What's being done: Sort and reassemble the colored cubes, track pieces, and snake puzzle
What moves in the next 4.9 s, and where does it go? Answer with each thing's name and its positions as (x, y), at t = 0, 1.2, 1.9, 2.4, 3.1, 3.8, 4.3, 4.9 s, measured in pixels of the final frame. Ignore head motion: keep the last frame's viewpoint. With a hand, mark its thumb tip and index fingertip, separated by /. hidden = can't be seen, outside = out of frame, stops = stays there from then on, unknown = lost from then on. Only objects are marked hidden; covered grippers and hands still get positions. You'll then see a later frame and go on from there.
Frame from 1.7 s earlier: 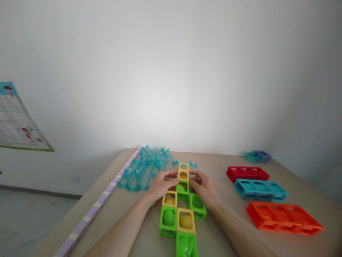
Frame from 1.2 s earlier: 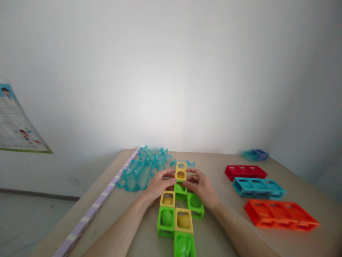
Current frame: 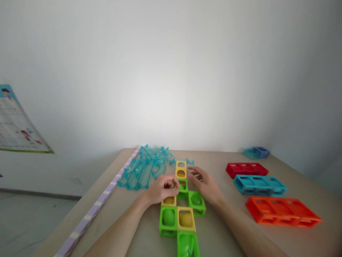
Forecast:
yellow cube: (181, 173) (181, 177) (189, 165) (191, 162) (186, 163) (190, 166) (192, 167) (184, 177)
yellow cube: (181, 165) (182, 168) (185, 171) (186, 173) (178, 171) (175, 170) (171, 164) (171, 165)
yellow cube: (186, 219) (182, 227) (185, 221) (188, 214) (185, 217) stops
green cube: (182, 187) (182, 192) (177, 187) (174, 181) (171, 184) stops
green cube: (197, 203) (196, 210) (196, 203) stops
green cube: (188, 244) (182, 249) (185, 246) (192, 242) (185, 244) stops
left hand: (182, 192)/(179, 191) (183, 192)/(176, 195) (173, 182)/(169, 186) (175, 178)/(176, 167) (180, 180)/(175, 163) (180, 180)/(175, 167) (173, 169)/(167, 161) (170, 167)/(171, 162)
right hand: (190, 175)/(187, 169) (190, 181)/(182, 176) (192, 166)/(192, 168) (194, 163)/(190, 163) (187, 173)/(182, 169) (187, 176)/(192, 161) (190, 174)/(194, 161) (184, 182)/(182, 166)

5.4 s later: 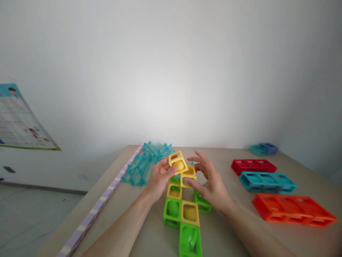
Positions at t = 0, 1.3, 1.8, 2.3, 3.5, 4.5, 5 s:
yellow cube: (189, 176) (180, 181) (180, 180) (179, 183) (171, 172) (174, 176) (173, 172)
yellow cube: (178, 163) (180, 163) (177, 163) (178, 165) (168, 158) (171, 162) (169, 159)
left hand: (177, 168)/(177, 157) (176, 168)/(182, 161) (180, 173)/(177, 162) (178, 174)/(179, 161) (172, 161)/(173, 161) (175, 168)/(171, 164) (172, 164)/(168, 163)
right hand: (187, 179)/(195, 153) (185, 194)/(189, 157) (183, 186)/(186, 161) (187, 179)/(190, 169) (185, 192)/(180, 194) (188, 195)/(181, 193) (181, 190)/(183, 191)

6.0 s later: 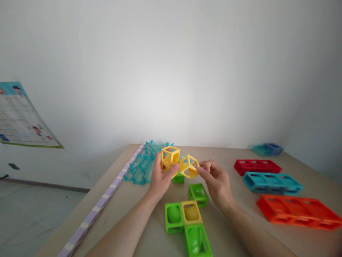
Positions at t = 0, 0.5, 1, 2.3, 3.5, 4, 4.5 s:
yellow cube: (174, 170) (176, 177) (181, 185) (173, 174) (169, 172) (170, 173) (173, 173)
yellow cube: (170, 156) (175, 160) (181, 167) (170, 159) (165, 158) (165, 157) (168, 158)
yellow cube: (189, 166) (191, 173) (198, 170) (184, 157) (179, 154) (179, 154) (182, 153)
yellow cube: (191, 213) (191, 213) (191, 213) (184, 197) (192, 177) (201, 172) (195, 178)
green cube: (198, 194) (198, 194) (198, 194) (183, 181) stops
green cube: (174, 217) (174, 217) (174, 217) (170, 197) (174, 199) stops
green cube: (198, 241) (198, 241) (198, 241) (186, 222) (193, 212) stops
left hand: (176, 162)/(170, 152) (181, 166)/(178, 155) (188, 178)/(185, 162) (176, 163)/(172, 154) (173, 162)/(168, 154) (173, 161)/(167, 153) (174, 162)/(170, 152)
right hand: (200, 168)/(207, 174) (196, 172)/(199, 168) (198, 167)/(203, 162) (183, 190)/(187, 193) (194, 169)/(194, 177) (201, 167)/(197, 169) (194, 172)/(195, 176)

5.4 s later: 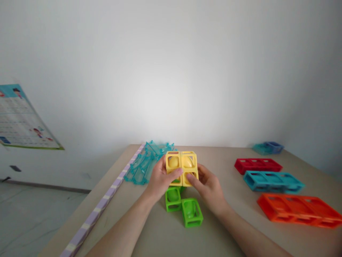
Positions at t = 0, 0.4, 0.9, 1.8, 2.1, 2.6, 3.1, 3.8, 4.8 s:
yellow cube: (175, 178) (173, 178) (168, 168) (170, 174) (171, 174) (189, 167) (190, 179) (188, 185) (201, 181)
yellow cube: (173, 161) (171, 161) (160, 155) (166, 157) (166, 157) (181, 153) (177, 174) (174, 181) (182, 177)
yellow cube: (189, 161) (186, 160) (173, 149) (181, 155) (181, 155) (193, 146) (181, 158) (175, 164) (183, 160)
yellow cube: (190, 178) (188, 177) (195, 169) (184, 172) (185, 172) (201, 158) (196, 163) (191, 167) (199, 162)
left hand: (182, 169)/(177, 155) (181, 168)/(175, 155) (168, 157)/(163, 149) (177, 167)/(168, 148) (177, 167)/(167, 147) (174, 164)/(176, 160) (178, 165)/(177, 158) (185, 174)/(177, 161) (189, 191)/(178, 149)
right hand: (187, 175)/(186, 164) (186, 175)/(186, 161) (194, 172)/(196, 165) (187, 181)/(187, 176) (188, 179)/(190, 174) (210, 159)/(211, 160) (200, 166)/(201, 155) (191, 173)/(187, 163) (190, 192)/(201, 155)

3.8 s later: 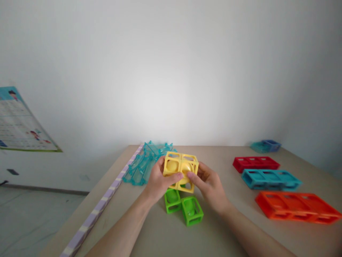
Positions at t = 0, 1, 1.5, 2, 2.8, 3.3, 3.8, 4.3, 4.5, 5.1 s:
yellow cube: (186, 184) (198, 180) (200, 182) (198, 184) (185, 184) (186, 188) hidden hidden hidden hidden
yellow cube: (172, 181) (179, 177) (180, 179) (179, 177) (171, 183) (170, 188) hidden hidden hidden hidden
yellow cube: (173, 164) (180, 160) (181, 160) (183, 160) (169, 166) (167, 168) hidden hidden hidden hidden
yellow cube: (189, 166) (196, 162) (198, 162) (201, 164) (186, 167) (184, 167) hidden hidden hidden hidden
left hand: (183, 174)/(175, 160) (186, 191)/(175, 149) (186, 193)/(175, 152) (185, 194)/(175, 150) (182, 175)/(169, 155) (177, 167)/(171, 156) (179, 170)/(177, 158) (173, 163)/(170, 151) (171, 162)/(170, 152) (183, 180)/(180, 163)
right hand: (188, 173)/(184, 162) (188, 192)/(199, 154) (189, 196)/(199, 157) (189, 192)/(202, 155) (187, 179)/(188, 160) (185, 178)/(182, 171) (191, 170)/(188, 168) (191, 184)/(195, 158) (184, 190)/(196, 156) (183, 197)/(195, 158)

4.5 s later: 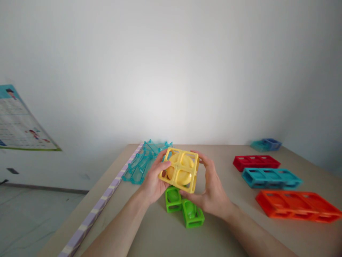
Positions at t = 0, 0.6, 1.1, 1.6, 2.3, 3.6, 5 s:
left hand: (171, 160)/(170, 150) (184, 179)/(180, 162) (181, 172)/(175, 153) (182, 174)/(166, 144) (171, 162)/(167, 152) (164, 159)/(164, 157) (164, 160)/(164, 158)
right hand: (184, 189)/(196, 154) (183, 196)/(195, 157) (185, 190)/(196, 155) (187, 181)/(190, 158) (213, 156)/(218, 149) (213, 150)/(216, 137) (215, 154)/(229, 144)

